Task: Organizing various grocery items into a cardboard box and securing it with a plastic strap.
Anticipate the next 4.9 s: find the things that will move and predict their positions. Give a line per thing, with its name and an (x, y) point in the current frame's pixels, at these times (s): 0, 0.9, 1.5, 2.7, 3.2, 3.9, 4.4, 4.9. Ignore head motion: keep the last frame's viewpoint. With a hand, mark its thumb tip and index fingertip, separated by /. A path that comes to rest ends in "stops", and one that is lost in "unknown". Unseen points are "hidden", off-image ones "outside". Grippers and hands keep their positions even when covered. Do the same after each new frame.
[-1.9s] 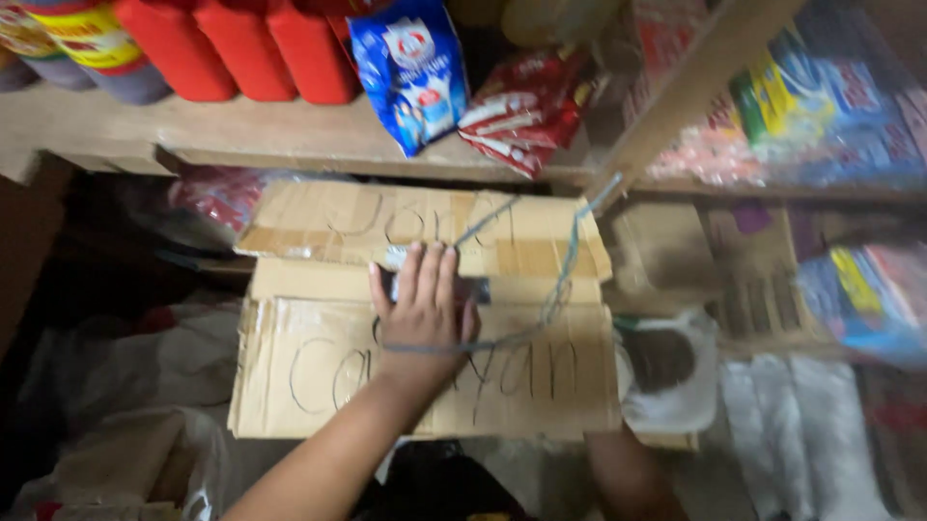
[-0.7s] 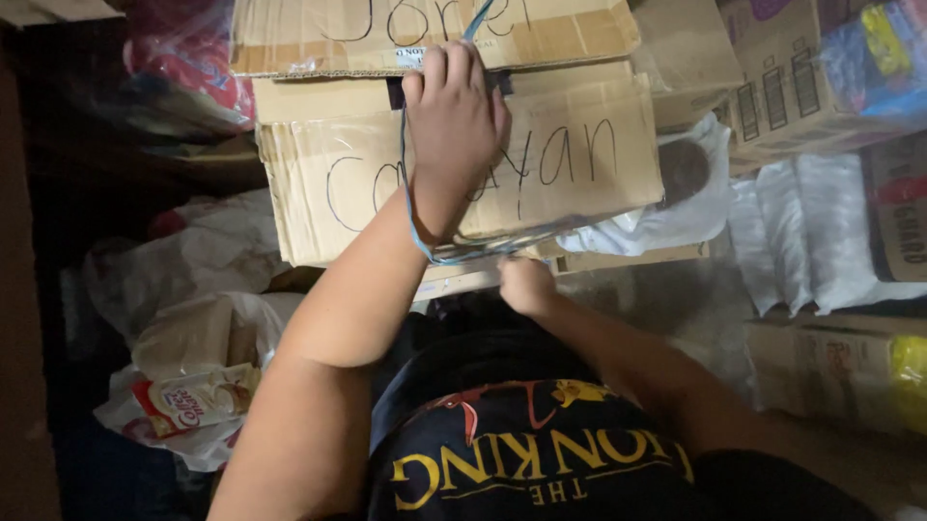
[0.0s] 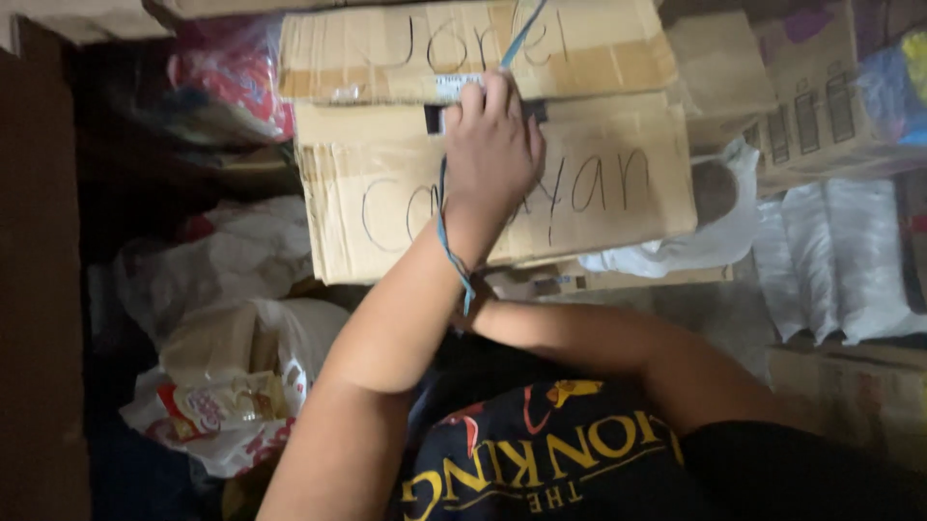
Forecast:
cardboard box with handwritten name: (485, 142) (481, 137) (490, 145) (489, 117) (490, 106) (479, 107) (461, 125) (461, 125)
blue plastic strap: (449, 246) (342, 243) (265, 107) outside outside (381, 166) (486, 132) (492, 130)
left hand: (532, 121)/(500, 70) (498, 79)/(472, 67) (342, 20)/(347, 8) outside outside (531, 165)/(533, 123) (477, 183)/(481, 158) (478, 194)/(483, 179)
right hand: (423, 304)/(412, 284) (578, 48)/(610, 3) (599, 84)/(644, 28) (598, 57)/(641, 1) (600, 49)/outside (591, 12)/outside (514, 287)/(509, 287) (438, 296)/(432, 291)

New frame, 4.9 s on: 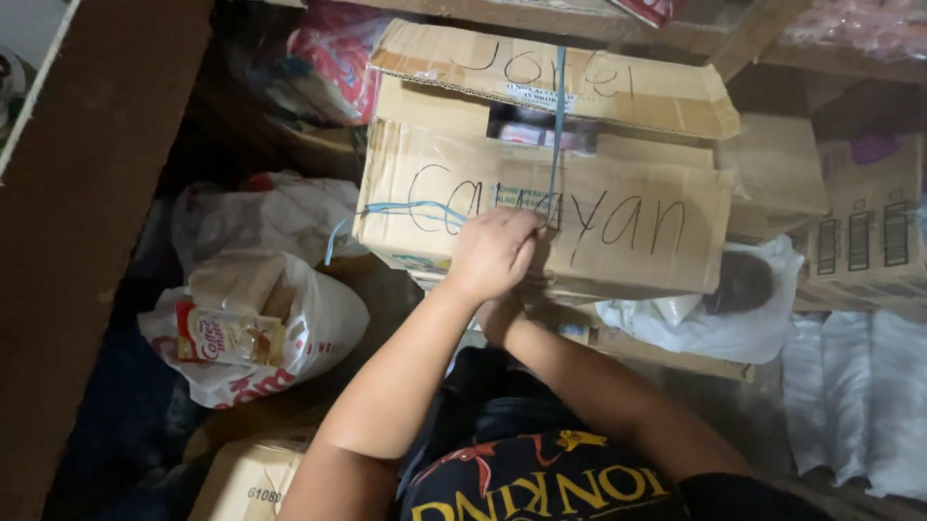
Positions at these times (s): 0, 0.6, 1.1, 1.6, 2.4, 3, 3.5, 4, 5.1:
cardboard box with handwritten name: (547, 166) (547, 166) (547, 166) (547, 166) (547, 166) (529, 184) (528, 177) (525, 175) (543, 186)
blue plastic strap: (555, 188) (539, 202) (547, 165) (534, 166) (551, 172) (541, 184) (550, 160) (564, 172) (560, 228)
left hand: (531, 238)/(539, 226) (522, 236)/(537, 219) (516, 233)/(517, 220) (515, 206)/(507, 208) (525, 169)/(516, 170) (522, 108)/(511, 109) (538, 134)/(529, 125) (538, 149)/(531, 140) (556, 148)/(548, 134)
right hand: (458, 324)/(454, 318) (528, 250)/(514, 251) (526, 176)/(537, 165) (547, 168)/(555, 138) (596, 78)/(582, 109) (527, 96)/(524, 108) (553, 71)/(543, 92) (575, 64)/(563, 87) (659, 132)/(679, 122)

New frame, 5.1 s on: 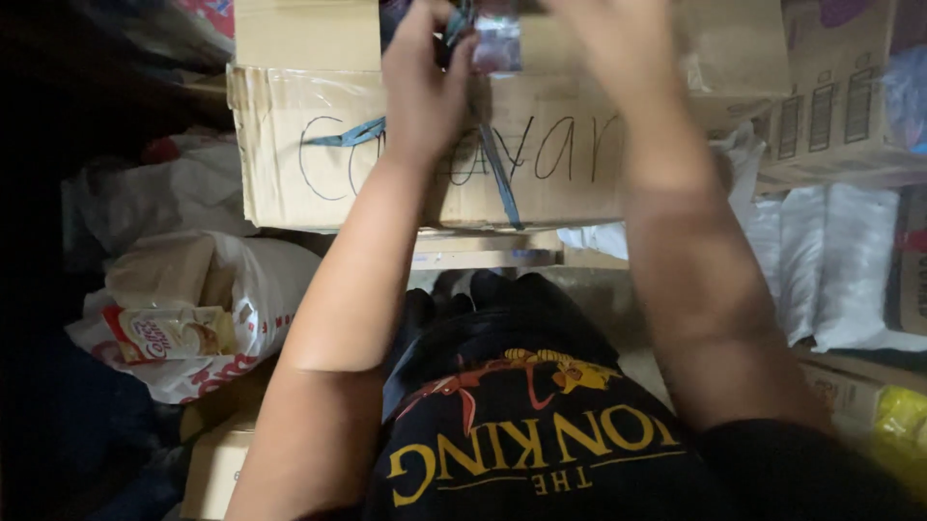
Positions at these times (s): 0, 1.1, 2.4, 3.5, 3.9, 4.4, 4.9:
cardboard box with handwritten name: (463, 94) (470, 88) (481, 103) (452, 94) (465, 83) (463, 86) (459, 78)
blue plastic strap: (490, 145) (492, 149) (269, 81) outside outside outside outside
left hand: (469, 39)/(453, 21) (488, 111)/(504, 66) (221, 106)/(227, 111) outside outside (474, 3)/outside (468, 7)/outside
right hand: outside (641, 177)/(618, 173) (632, 182)/(611, 181) outside outside (546, 30)/(572, 39) (503, 19)/outside

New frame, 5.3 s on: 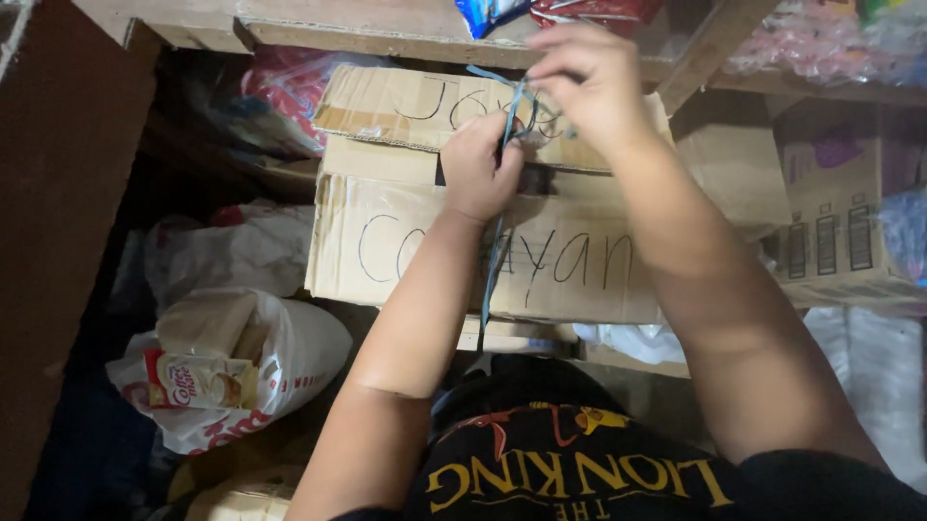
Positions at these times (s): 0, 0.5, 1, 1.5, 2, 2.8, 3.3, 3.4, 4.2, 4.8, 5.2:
cardboard box with handwritten name: (492, 195) (490, 202) (495, 207) (495, 204) (498, 211) (496, 213) (493, 230) stops
blue plastic strap: (511, 123) (509, 136) (527, 129) (527, 134) (517, 143) (506, 131) (546, 155) (547, 157) (525, 159) (493, 138) (506, 168)
left hand: (512, 141)/(511, 133) (504, 129)/(503, 121) (524, 135)/(525, 86) (523, 123)/(520, 121) (516, 116)/(513, 126) (523, 122)/(516, 133) (480, 136)/(460, 131) (447, 135)/(422, 126) (490, 182)/(466, 138) (447, 165)/(426, 167) (482, 294)/(477, 285)
right hand: (542, 73)/(537, 66) (527, 158)/(522, 151) (570, 105)/(565, 79) (608, 67)/(620, 47) (526, 160)/(532, 137) (533, 146)/(535, 135) (629, 143)/(634, 131) (635, 139)/(637, 129) (513, 104)/(525, 94) (529, 102)/(530, 90) (525, 94)/(533, 82)

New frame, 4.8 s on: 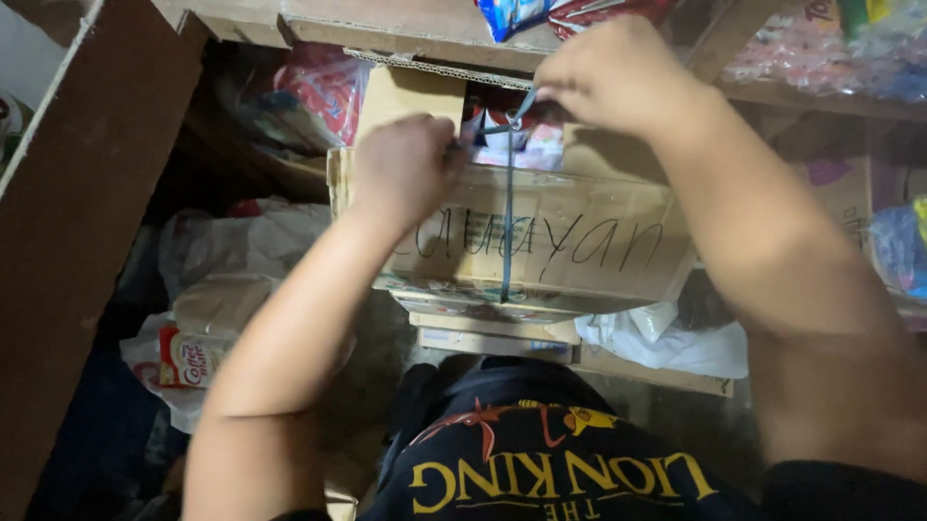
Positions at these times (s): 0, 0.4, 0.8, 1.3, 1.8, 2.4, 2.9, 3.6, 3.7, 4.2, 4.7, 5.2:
cardboard box with handwritten name: (519, 191) (519, 191) (519, 191) (519, 191) (502, 176) (512, 173) (512, 169) (509, 166) (509, 166) (509, 166) (488, 165) (496, 165)
blue plastic strap: (513, 130) (521, 164) (519, 179) (521, 166) (524, 177) (537, 184) (523, 181) (523, 150) (519, 156) (516, 165) (519, 152) (524, 171)
left hand: (469, 152)/(449, 153) (492, 279)/(487, 271) (487, 313)/(483, 304) (510, 146)/(501, 149) (505, 166)/(500, 156) (516, 164)/(503, 144) (506, 164)/(502, 150) (456, 93)/(469, 114) (447, 91)/(457, 122) (494, 142)/(492, 162) (505, 160)/(516, 136) (522, 174)/(523, 135)
right hand: (548, 99)/(549, 89) (542, 98)/(549, 88) (535, 118)/(542, 114) (536, 110)/(544, 107) (538, 121)/(548, 118) (545, 83)/(541, 98) (486, 38)/(483, 50) (511, 25)/(511, 41) (500, 45)/(501, 60) (515, 44)/(511, 58) (521, 32)/(522, 51) (550, 193)/(547, 201)

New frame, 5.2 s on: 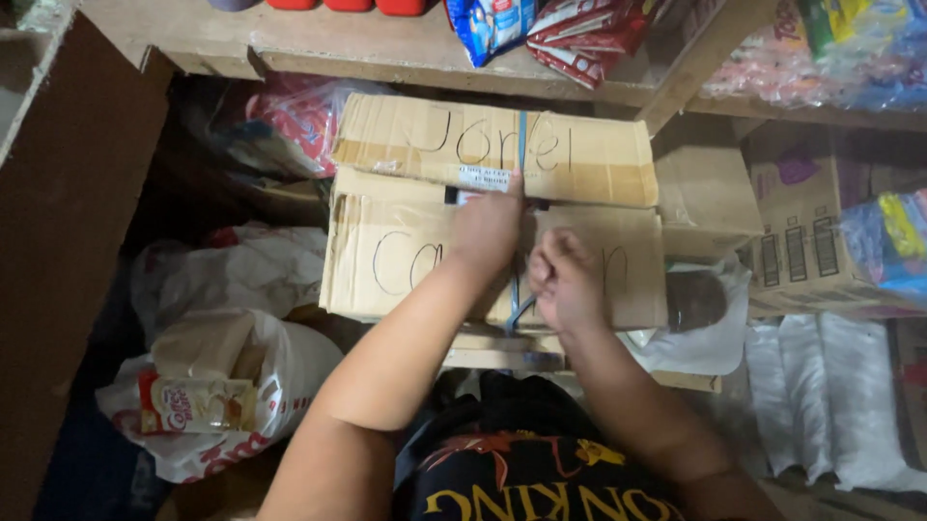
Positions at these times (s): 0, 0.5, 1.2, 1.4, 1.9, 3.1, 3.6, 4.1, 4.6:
left hand: (516, 211)/(513, 170) (509, 204)/(504, 187) (492, 205)/(475, 207) (495, 215)/(495, 168) (491, 210)/(494, 195) (521, 219)/(527, 217) (530, 178)/(532, 180) (522, 204)/(534, 186) (520, 210)/(527, 185)
right hand: (548, 235)/(545, 242) (536, 232)/(542, 211) (536, 203)/(554, 208) (546, 208)/(556, 182) (550, 206)/(546, 195) (538, 206)/(538, 187) (549, 208)/(540, 195) (552, 203)/(553, 190) (572, 235)/(579, 226)

